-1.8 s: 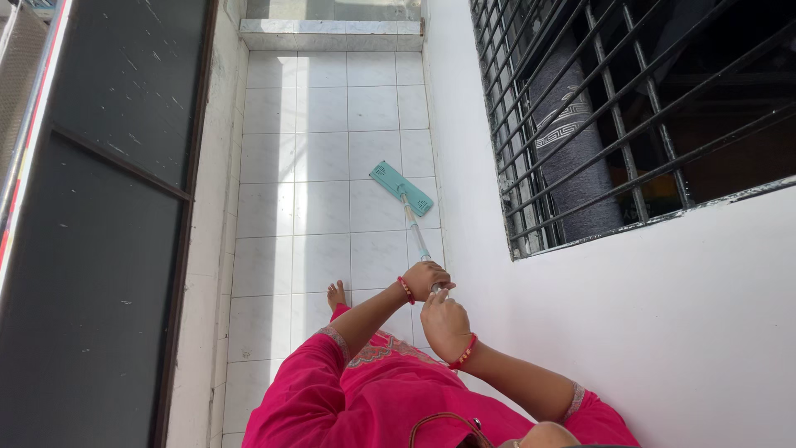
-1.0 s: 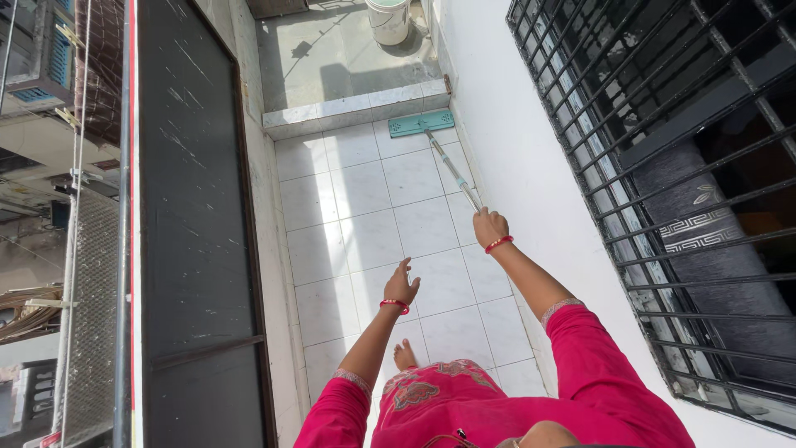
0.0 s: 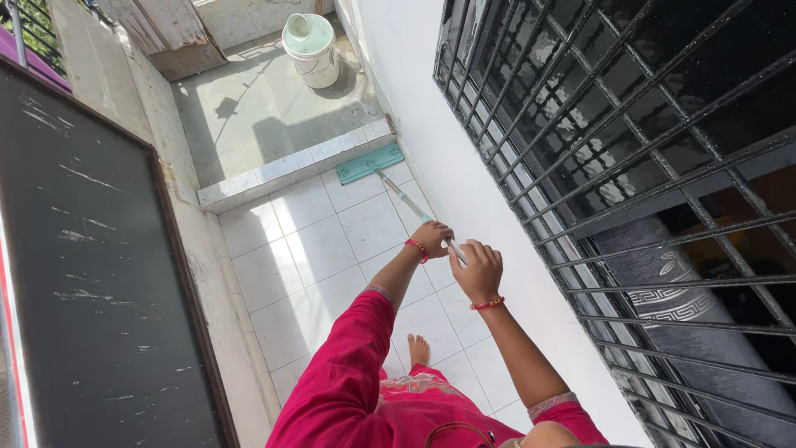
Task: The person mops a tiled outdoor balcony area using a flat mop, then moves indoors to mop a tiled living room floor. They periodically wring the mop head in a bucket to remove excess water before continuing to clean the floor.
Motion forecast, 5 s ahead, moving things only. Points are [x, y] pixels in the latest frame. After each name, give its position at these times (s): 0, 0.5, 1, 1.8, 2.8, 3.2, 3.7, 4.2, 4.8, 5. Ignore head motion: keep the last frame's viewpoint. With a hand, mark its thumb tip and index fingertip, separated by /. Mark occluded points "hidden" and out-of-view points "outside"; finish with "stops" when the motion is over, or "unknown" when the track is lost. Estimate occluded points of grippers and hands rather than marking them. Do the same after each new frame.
teal flat mop with metal handle: [373, 167] [337, 159] [250, 188] [166, 235] outside [215, 436] [182, 316] [248, 305] [360, 375] [359, 355]
left hand: [451, 248]/[451, 239] [455, 222]/[458, 219] [390, 231]/[390, 228] [278, 260]/[275, 260] outside outside [289, 378]/[271, 365] [350, 345]/[334, 338] [419, 445]/[417, 432] [424, 423]/[422, 413]
right hand: [453, 251]/[462, 250] [472, 203]/[477, 222] [397, 207]/[400, 224] [239, 270]/[242, 289] outside outside [244, 441]/[259, 442] [295, 411]/[309, 417] outside outside

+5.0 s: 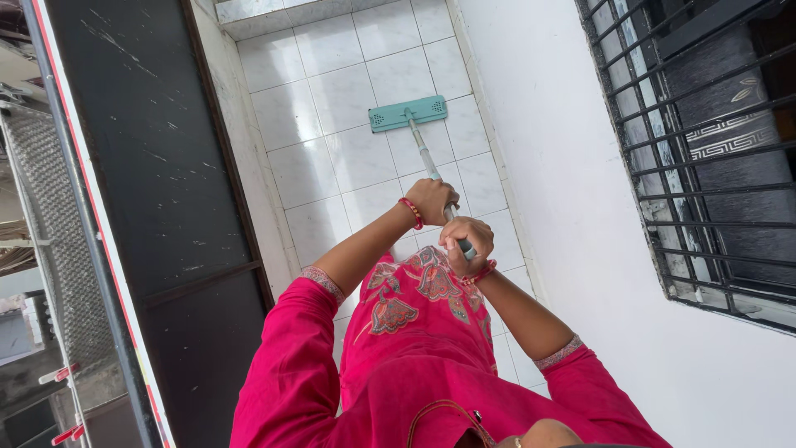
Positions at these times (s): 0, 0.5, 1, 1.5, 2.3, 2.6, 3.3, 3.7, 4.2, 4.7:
teal flat mop with metal handle: [409, 116] outside outside [457, 189] [402, 302] [354, 241] [303, 184] [335, 344] outside outside
left hand: [452, 215]/[451, 208] [415, 113]/[414, 106] [423, 94]/[416, 93] [488, 263]/[479, 260] [496, 363]/[486, 352] [437, 308]/[430, 303] [361, 267]/[358, 258] [407, 365]/[397, 367] outside outside
right hand: [449, 235]/[454, 244] [394, 120]/[396, 115] [397, 104]/[401, 105] [484, 307]/[483, 311] [543, 428]/[535, 429] [445, 369]/[442, 369] [351, 318]/[353, 319] outside outside outside

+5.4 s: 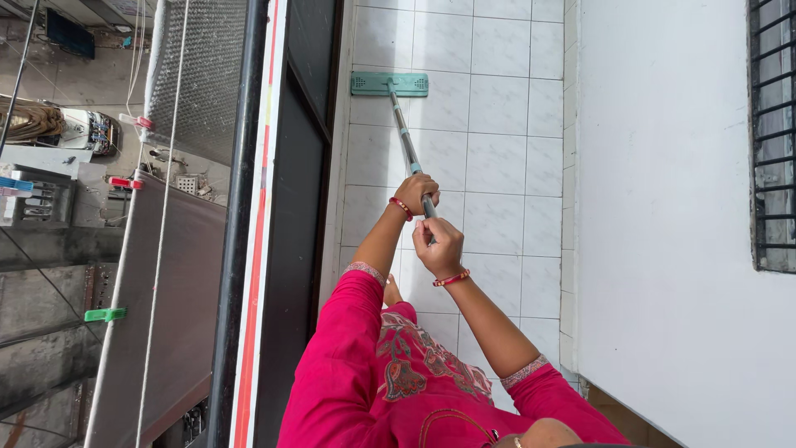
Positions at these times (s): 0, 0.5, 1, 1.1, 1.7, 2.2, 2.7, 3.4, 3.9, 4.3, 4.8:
teal flat mop with metal handle: [391, 86] [377, 34] [397, 175] [399, 222] [400, 377] [368, 433] outside outside outside outside outside
left hand: [435, 194]/[427, 196] [417, 165]/[402, 159] [448, 253]/[435, 262] [451, 290]/[439, 301] [495, 373]/[482, 375] [487, 367]/[481, 365] [477, 424]/[470, 424] outside outside [510, 434]/[514, 434] outside
right hand: [418, 222]/[424, 232] [392, 188]/[385, 185] [436, 314]/[425, 313] [443, 361]/[434, 360] outside outside outside outside outside outside outside

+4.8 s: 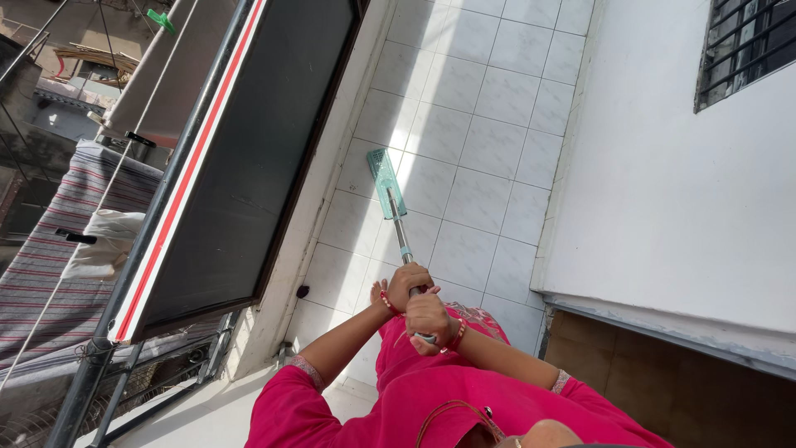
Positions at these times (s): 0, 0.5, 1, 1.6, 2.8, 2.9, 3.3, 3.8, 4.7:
teal flat mop with metal handle: [387, 185] [364, 98] [363, 89] [383, 153] outside outside [505, 31] [516, 209] [611, 93]
left hand: [436, 290]/[430, 287] [396, 207]/[396, 184] [385, 185]/[386, 164] [450, 281]/[445, 271] [437, 131]/[431, 108] [436, 133]/[430, 111] [479, 131]/[485, 98] [522, 310]/[516, 296] [575, 203]/[568, 201]
right hand: [411, 338]/[418, 333] [385, 222]/[386, 224] [379, 168]/[374, 180] [422, 263]/[416, 260] [454, 21]/[457, 32] [457, 26]/[462, 39] [478, 122]/[481, 133] [504, 290]/[502, 303] [558, 211]/[559, 214]

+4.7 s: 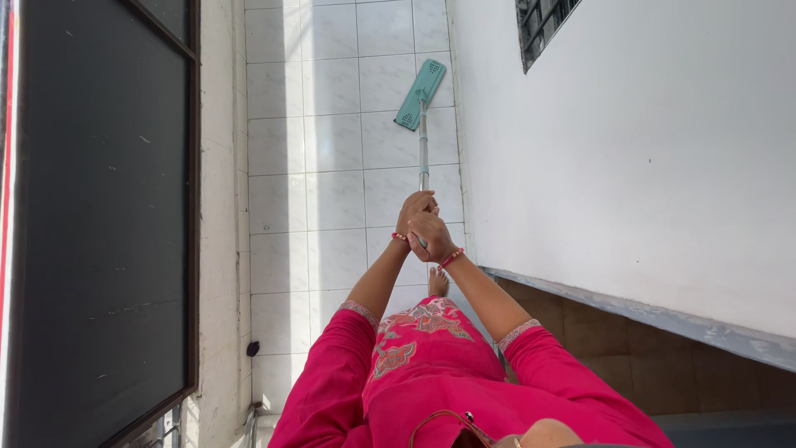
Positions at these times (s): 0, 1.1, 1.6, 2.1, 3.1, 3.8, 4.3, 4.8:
teal flat mop with metal handle: [422, 97] [456, 253] [446, 244] [306, 289] [318, 423] outside outside outside
left hand: [437, 208]/[430, 210] [525, 329]/[533, 320] [542, 363]/[542, 354] [442, 330]/[437, 326] [415, 383]/[420, 396] [501, 408]/[496, 409] [457, 429]/[458, 439] [450, 442]/outside
right hand: [410, 234]/[414, 235] [544, 389]/[541, 376] [563, 398]/[565, 393] [446, 361]/[449, 357] [448, 434]/[450, 428] [537, 447]/[531, 439] outside outside

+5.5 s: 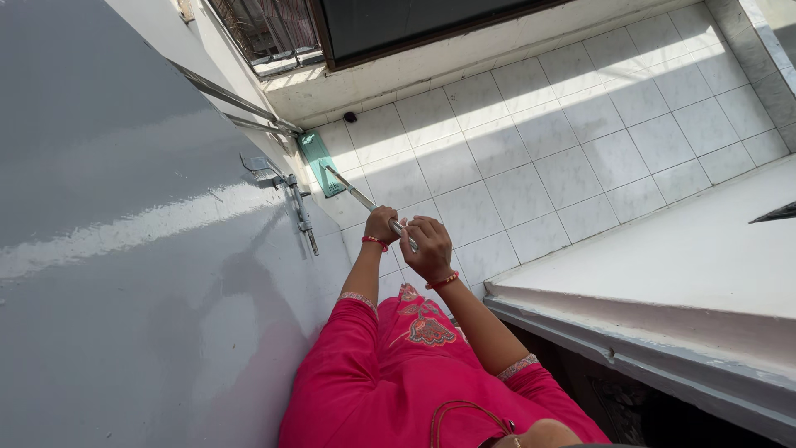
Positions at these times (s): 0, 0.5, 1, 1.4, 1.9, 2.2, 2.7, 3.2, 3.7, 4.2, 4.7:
teal flat mop with metal handle: [323, 165] [362, 256] [408, 318] [398, 284] [349, 193] [345, 186] [349, 171] [380, 171] [462, 147] [502, 142] [557, 304]
left hand: [406, 218]/[395, 223] [446, 300]/[437, 301] [497, 362]/[486, 356] [493, 423]/[489, 413] [409, 305]/[410, 283] [411, 276]/[407, 263] [391, 240]/[387, 245] [425, 237]/[417, 241] [447, 239]/[443, 225] [451, 259]/[442, 232] [548, 364]/[537, 359]
right hand: [404, 231]/[405, 230] [469, 337]/[471, 341] [544, 423]/[540, 423] outside [416, 335]/[414, 321] [422, 319]/[421, 309] [385, 294]/[388, 285] [422, 277]/[429, 295] [430, 285]/[433, 286] [467, 237]/[464, 246] [568, 421]/[548, 431]

